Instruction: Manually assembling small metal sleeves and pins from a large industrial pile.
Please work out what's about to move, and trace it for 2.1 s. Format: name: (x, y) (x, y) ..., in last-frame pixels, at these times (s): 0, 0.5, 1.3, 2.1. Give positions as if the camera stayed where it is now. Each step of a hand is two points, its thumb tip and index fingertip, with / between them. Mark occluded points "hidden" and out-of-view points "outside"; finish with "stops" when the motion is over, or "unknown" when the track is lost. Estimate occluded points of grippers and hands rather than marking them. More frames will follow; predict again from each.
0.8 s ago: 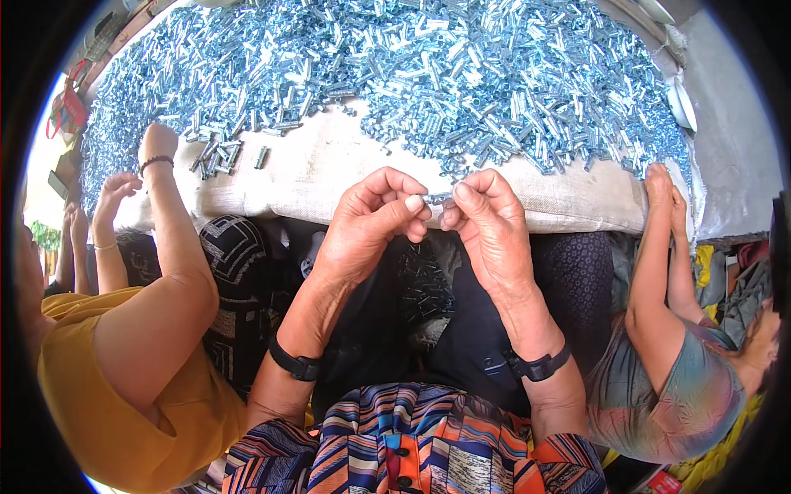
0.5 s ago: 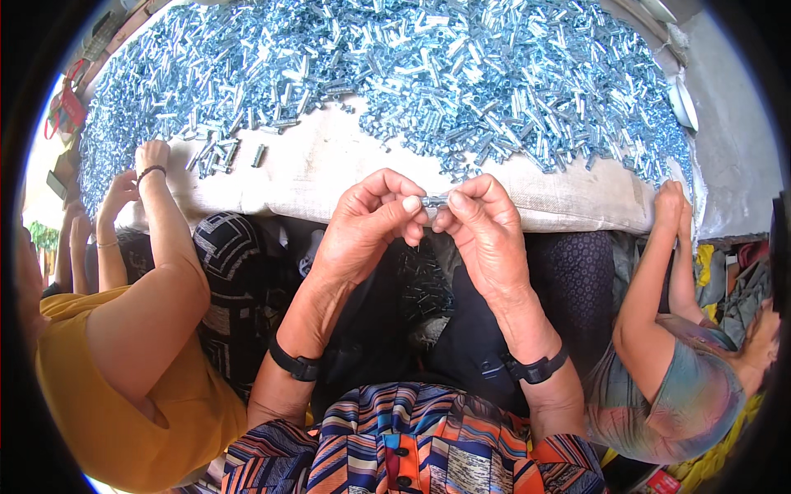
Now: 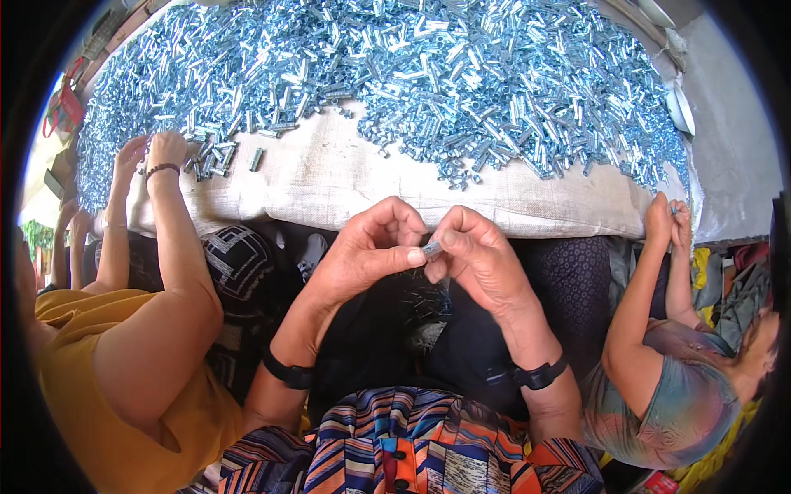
small metal pin: hidden (371, 155) (389, 162) (424, 203)
small metal sleeve: hidden hidden (455, 181) (438, 207)
left hand: (418, 249)/(416, 234) (374, 164)/(367, 153) (383, 161)/(382, 165) (414, 201)/(419, 197)
right hand: (451, 228)/(446, 240) (466, 139)/(466, 135) (465, 184)/(459, 178) (457, 205)/(449, 206)

